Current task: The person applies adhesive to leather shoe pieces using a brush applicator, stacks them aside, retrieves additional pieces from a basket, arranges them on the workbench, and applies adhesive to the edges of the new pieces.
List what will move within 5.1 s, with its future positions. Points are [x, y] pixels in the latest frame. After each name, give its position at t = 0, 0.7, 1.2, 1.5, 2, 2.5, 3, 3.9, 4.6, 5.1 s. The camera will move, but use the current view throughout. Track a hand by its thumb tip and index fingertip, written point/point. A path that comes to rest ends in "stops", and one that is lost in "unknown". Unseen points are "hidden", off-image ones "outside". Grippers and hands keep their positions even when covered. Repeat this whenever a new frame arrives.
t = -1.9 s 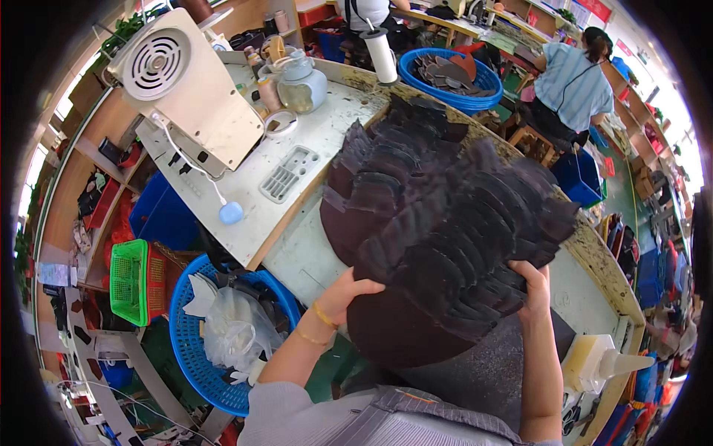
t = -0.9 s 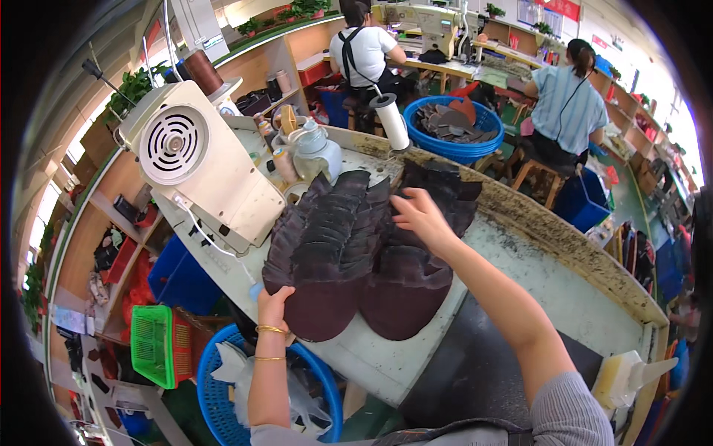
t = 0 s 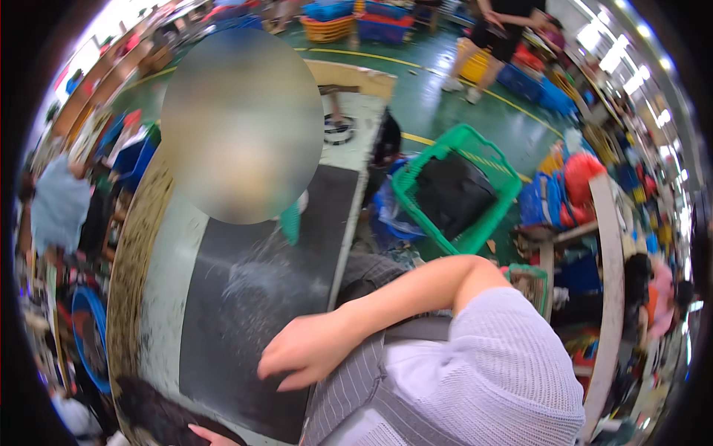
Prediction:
small bunch of maroon leather pieces: [455, 195] [455, 195] [465, 199] [457, 210] [491, 214] [477, 196] [444, 202] [432, 225] [433, 221] [429, 217]
left hand: [182, 425]/[168, 444] [388, 260]/[382, 227] [432, 249]/[432, 228] [449, 225]/[433, 201] [475, 241]/[471, 226] [474, 222]/[467, 211] [461, 214]/[433, 207] [425, 225]/[419, 227] [425, 219]/[419, 223] [418, 211]/[412, 214]
right hand: [289, 387]/[269, 376] [473, 212]/[483, 197] [489, 206]/[494, 197] [471, 221]/[470, 215] [480, 204]/[490, 189] [465, 191]/[461, 180] [454, 189]/[459, 174] [476, 188]/[490, 195] [507, 161]/[514, 158] [459, 200]/[468, 198]

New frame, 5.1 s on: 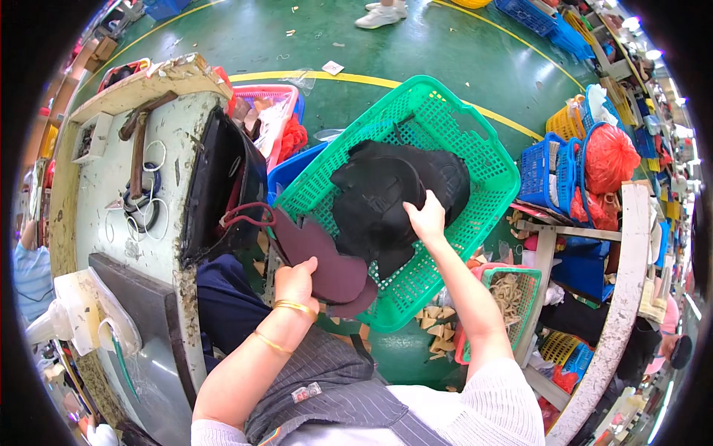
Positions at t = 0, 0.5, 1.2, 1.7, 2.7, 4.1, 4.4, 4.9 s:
small bunch of maroon leather pieces: [329, 265] [360, 210] [362, 264] hidden [75, 341] stops
thick stack of maroon leather pieces: [396, 206] [396, 206] [396, 206] [396, 206] [396, 206] [388, 206] [383, 208] [327, 247]
left hand: [314, 253]/[313, 248] [344, 197]/[349, 207] [352, 246]/[374, 226] outside/[136, 423] [79, 355]/[79, 365] [368, 234]/[355, 195] [348, 215]/[335, 203] [321, 236]/[322, 236]
right hand: [403, 201]/[420, 192] [391, 205]/[394, 189] [390, 218]/[384, 203] unknown

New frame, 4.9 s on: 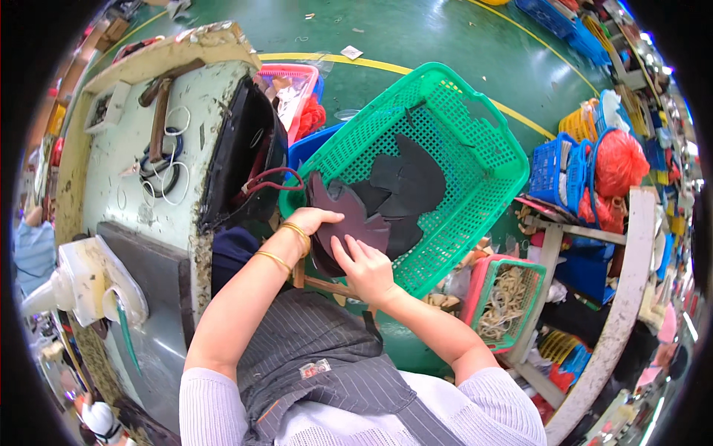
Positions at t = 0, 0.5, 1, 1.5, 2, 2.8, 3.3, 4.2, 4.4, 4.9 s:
thick stack of maroon leather pieces: [345, 225] [339, 245] [263, 317] [265, 320] [193, 394] [96, 264] [86, 288] [103, 277] [102, 290] [111, 293]
thin bunch of maroon and black leather pieces: [403, 190] [398, 185] [383, 217] [407, 178] [186, 444] [84, 285] hidden hidden hidden hidden
left hand: [341, 213]/[341, 213] [321, 244]/[318, 229] [245, 353]/[239, 324] [244, 358]/[237, 329] [207, 431]/[193, 409] [71, 291]/[84, 266] [91, 268]/[64, 248] [81, 266]/[67, 274] [85, 282]/[71, 292] [106, 291]/[83, 279]
right hand: [346, 263]/[335, 238] [415, 185]/[451, 172] [402, 214]/[410, 186] [425, 201]/[427, 180] [251, 444]/outside [105, 309]/[89, 302] [53, 251]/[49, 239] [72, 234]/[78, 224] [73, 247]/[81, 242] [78, 253]/[75, 241]

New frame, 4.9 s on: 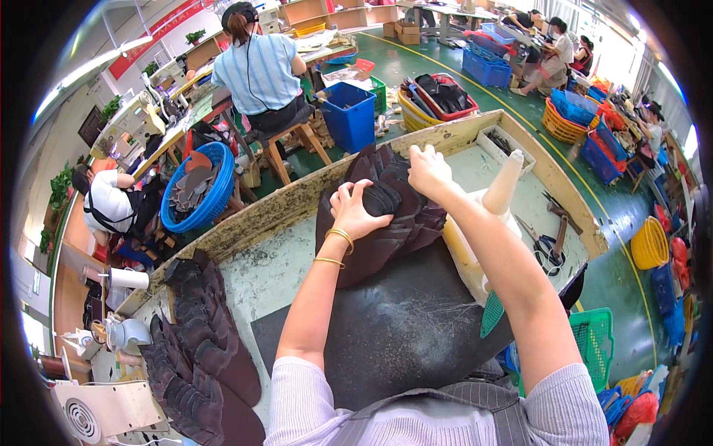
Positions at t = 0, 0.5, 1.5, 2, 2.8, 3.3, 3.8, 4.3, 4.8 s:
thick stack of maroon leather pieces: [377, 223] [376, 228] [365, 245] [362, 244] [360, 252] [364, 236] [358, 237] [363, 355] [355, 355]
left hand: [388, 220]/[369, 179] [396, 226]/[383, 185] [391, 247]/[368, 196] [382, 241]/[359, 210] [382, 240]/[362, 200] [385, 227]/[369, 177] [368, 224]/[343, 181] [398, 361]/[383, 312] [388, 369]/[379, 340]
right hand: [410, 172]/[414, 162] [401, 195]/[401, 190] [391, 209]/[388, 209] [377, 222]/[386, 207] [386, 206]/[385, 218] [382, 208]/[388, 216] [352, 211]/[356, 211] [400, 321]/[399, 323] [400, 326]/[399, 323]

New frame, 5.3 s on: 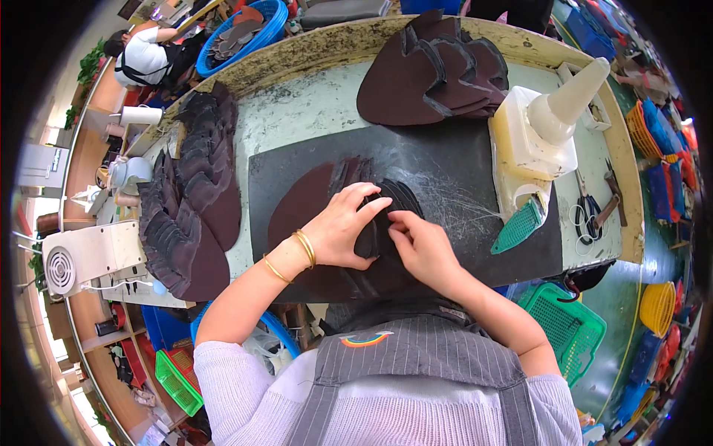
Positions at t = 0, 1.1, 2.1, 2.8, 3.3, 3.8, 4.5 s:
thick stack of maroon leather pieces: [343, 229] [372, 234] [377, 224] stops
green glue brush: [517, 227] [553, 234] [428, 155] [458, 208] [446, 201] [415, 194] [433, 198]
left hand: [367, 254]/[392, 201] [412, 239]/[418, 192] [405, 295]/[418, 233] [399, 293]/[406, 243] [380, 292]/[399, 246] [390, 297]/[382, 257] [389, 289]/[381, 253]
right hand: [390, 233]/[392, 221] [546, 239]/[551, 221] [416, 149]/[424, 156] [453, 202]/[458, 207] [430, 196]/[436, 198] [402, 211]/[417, 213] [431, 197]/[434, 191]

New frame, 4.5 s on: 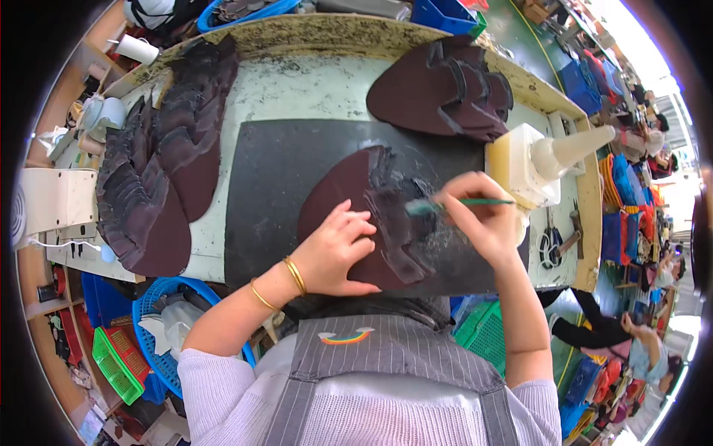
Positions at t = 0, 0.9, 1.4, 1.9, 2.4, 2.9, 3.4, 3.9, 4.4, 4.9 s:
green glue brush: [451, 204] [432, 280] [531, 240] [451, 180] [433, 154] [521, 232] [453, 190] [396, 172] [437, 259] [406, 186]
single maroon leather shoe piece: [362, 219] [301, 105] [289, 81] stops
left hand: [370, 287]/[370, 249] [281, 135]/[288, 126] [377, 165]/[373, 108] [384, 293]/[411, 235] [384, 294]/[411, 240] [375, 287]/[400, 241] [370, 286]/[401, 241] [374, 289]/[386, 253] [374, 281]/[379, 248] [377, 296]/[380, 261]
right hand: [441, 203]/[445, 198] [411, 275]/[422, 273] [529, 230]/[527, 233] [446, 162]/[446, 172] [423, 148]/[432, 156] [530, 213]/[524, 219] [452, 182]/[451, 190] [384, 171]/[399, 173] [423, 261]/[434, 258] [387, 190]/[396, 185]

